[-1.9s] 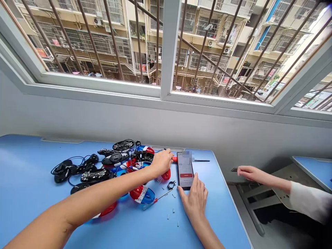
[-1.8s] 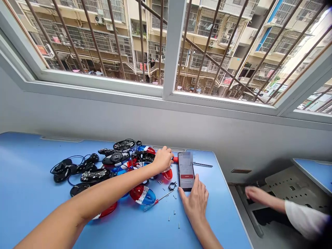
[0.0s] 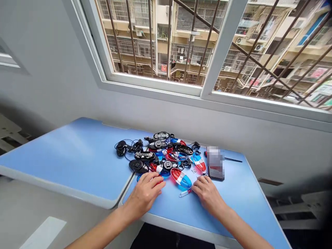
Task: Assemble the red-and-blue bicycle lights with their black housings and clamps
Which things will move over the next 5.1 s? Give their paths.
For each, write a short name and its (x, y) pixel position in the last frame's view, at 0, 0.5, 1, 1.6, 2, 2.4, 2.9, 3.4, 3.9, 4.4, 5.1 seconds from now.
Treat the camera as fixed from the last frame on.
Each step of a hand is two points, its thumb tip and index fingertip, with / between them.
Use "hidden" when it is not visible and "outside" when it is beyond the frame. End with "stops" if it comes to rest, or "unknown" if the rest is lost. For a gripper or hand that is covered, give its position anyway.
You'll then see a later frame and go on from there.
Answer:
small screwdriver with clear and red handle: (190, 191) (194, 194) (209, 179) (189, 188) (189, 187) (188, 183) (188, 186) (187, 184) (187, 183) (172, 179) (163, 189)
red-and-blue oval light cover: (150, 179) (149, 178) (152, 178) (158, 185) (158, 184) (156, 185) (145, 179) stops
black oval light housing with wired switch: (139, 166) (139, 166) (139, 166) (139, 166) (139, 166) (139, 166) (139, 166) (142, 164) (133, 151) (121, 117) (128, 135)
left hand: (159, 189)/(167, 185) (176, 180)/(181, 180) (145, 183)/(148, 183) (147, 193)/(151, 193) (149, 189)/(153, 190) (148, 190)/(150, 190) (140, 187)/(143, 184) (135, 168)/(145, 158) (132, 151)/(136, 150) (119, 116)/(126, 115) (125, 136)/(138, 131)
right hand: (195, 186)/(193, 191) (199, 190)/(193, 192) (209, 177)/(205, 178) (189, 183)/(184, 184) (192, 183)/(187, 183) (193, 181)/(188, 181) (195, 183)/(190, 184) (190, 182)/(187, 182) (186, 181)/(182, 176) (171, 179)/(168, 175) (159, 179)/(155, 185)

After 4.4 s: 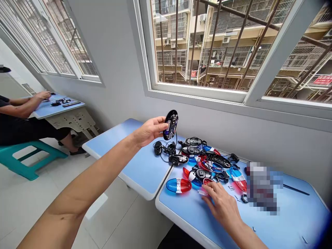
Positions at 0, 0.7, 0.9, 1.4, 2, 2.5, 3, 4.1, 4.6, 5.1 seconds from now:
small screwdriver with clear and red handle: (205, 194) (195, 202) (192, 205) (233, 246) (246, 232) (244, 223) (236, 209) hidden hidden hidden
red-and-blue oval light cover: (178, 185) (178, 187) (184, 195) (220, 227) stops
red-and-blue oval light cover: (210, 185) (210, 185) (210, 185) (210, 185) (210, 185) (210, 185) (210, 185) (217, 195) (218, 197) (223, 191)
red-and-blue oval light cover: (192, 176) (192, 176) (192, 176) (192, 176) (192, 176) (192, 176) (192, 176) (192, 176) (165, 167) (160, 165)
black oval light housing with wired switch: (171, 125) (181, 143) (184, 160) (212, 189) (225, 200) (206, 193) (170, 172) (149, 157) stops
left hand: (170, 125)/(172, 124) (181, 145)/(186, 140) (185, 171)/(190, 157) (219, 188)/(220, 179) (227, 197)/(227, 190) (205, 185)/(209, 183) (174, 163)/(172, 164) (169, 171)/(173, 162) (172, 180)/(182, 184) (180, 172)/(185, 169)
right hand: (206, 194)/(202, 188) (192, 189)/(188, 195) (199, 198)/(194, 202) (244, 240)/(232, 238) (234, 228)/(235, 205) (239, 222)/(231, 211) (230, 206)/(225, 206) (229, 202)/(225, 203) (231, 206)/(226, 207) (229, 193)/(230, 199)

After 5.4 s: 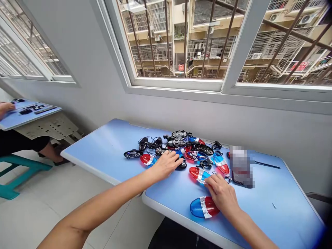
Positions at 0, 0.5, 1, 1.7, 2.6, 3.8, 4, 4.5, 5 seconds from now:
small screwdriver with clear and red handle: hidden hidden hidden hidden (200, 163) (195, 159) (221, 159) (231, 182) (275, 182)
black oval light housing with wired switch: (178, 164) (183, 153) (189, 160) (172, 155) (174, 152) (174, 151) (167, 142) (166, 149) (163, 152)
left hand: (173, 167)/(183, 162) (179, 157)/(185, 147) (181, 161)/(185, 152) (173, 148)/(175, 147) (176, 149)/(181, 148) (177, 147)/(178, 145) (170, 144)/(173, 136) (166, 150)/(173, 143) (200, 163)/(199, 161)
right hand: (207, 182)/(204, 186) (214, 192)/(209, 187) (214, 202)/(210, 194) (210, 198)/(208, 194) (203, 161)/(201, 163) (198, 156)/(199, 158) (222, 160)/(221, 159) (233, 184)/(231, 180) (274, 182)/(274, 179)

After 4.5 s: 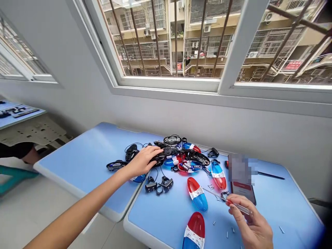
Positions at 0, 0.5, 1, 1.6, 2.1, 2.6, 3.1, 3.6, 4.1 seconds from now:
small screwdriver with clear and red handle: (229, 203) (285, 208) (274, 199) hidden hidden hidden hidden hidden hidden
red-and-blue oval light cover: (194, 234) (194, 234) (194, 234) (194, 234) (196, 235) (180, 225) stops
red-and-blue oval light cover: (197, 194) (197, 194) (197, 194) (194, 191) (182, 193) stops
black oval light housing with wired switch: (198, 158) (198, 158) (198, 158) (198, 157) (209, 153) (217, 146) (276, 246) outside outside
left hand: (154, 160)/(163, 151) (193, 174)/(192, 172) (183, 172)/(183, 174) (190, 196)/(198, 196) outside/(201, 248) (189, 185)/(192, 175) (225, 198)/(217, 175) (227, 240)/(222, 205) (220, 229)/(223, 203)
right hand: (232, 205)/(229, 200) (284, 208)/(284, 205) (286, 208)/(277, 204) (202, 159)/(204, 155) (208, 149)/(211, 154) (226, 146)/(227, 149) outside/(277, 231) outside outside

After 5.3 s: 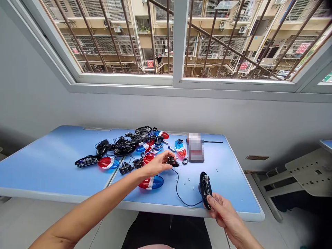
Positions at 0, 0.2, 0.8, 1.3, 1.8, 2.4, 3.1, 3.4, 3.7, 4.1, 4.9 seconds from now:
small screwdriver with clear and red handle: (226, 234) (227, 227) (217, 225) (213, 221) (198, 212) (178, 212) (215, 209) (228, 208) (226, 204) (229, 202) (219, 190)
black oval light housing with wired switch: (206, 190) (206, 189) (208, 188) (206, 185) (199, 176) (188, 173) (184, 172) stops
left hand: (173, 168)/(176, 159) (172, 171)/(174, 162) (166, 159)/(169, 155) (166, 161)/(167, 157) (174, 178)/(176, 181) (183, 180)/(187, 169) (179, 171)/(187, 171) (179, 169)/(186, 166) (178, 167)/(184, 163) (167, 176)/(171, 164) (162, 187)/(170, 176)
right hand: (206, 193)/(211, 203) (206, 192)/(210, 199) (206, 193)/(208, 199) (205, 186)/(204, 195) (196, 176)/(195, 184) (180, 176)/(180, 182) (206, 190)/(204, 188) (199, 192)/(195, 190) (196, 189)/(195, 186) (201, 186)/(198, 183) (183, 179)/(189, 168)

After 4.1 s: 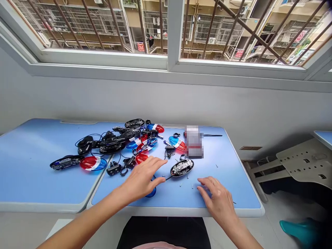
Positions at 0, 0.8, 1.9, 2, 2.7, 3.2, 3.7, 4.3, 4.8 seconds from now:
small screwdriver with clear and red handle: (233, 203) (221, 190) hidden hidden hidden hidden hidden (209, 203) (210, 193)
black oval light housing with wired switch: (182, 168) (183, 169) (178, 166) (178, 166) (175, 164) stops
blue and silver battery: (167, 144) (167, 144) (167, 144) (167, 144) (167, 144) (167, 144) (177, 155) (194, 175) (195, 175)
left hand: (164, 177)/(169, 163) (158, 188)/(167, 175) (173, 173)/(182, 156) (174, 174)/(182, 156) (116, 157)/(119, 156) (147, 154)/(150, 154) (150, 156)/(153, 155) (166, 169)/(174, 161) (167, 169)/(173, 160)
right hand: (201, 185)/(198, 181) (182, 178)/(188, 165) (189, 177)/(187, 164) (188, 176)/(187, 165) unknown

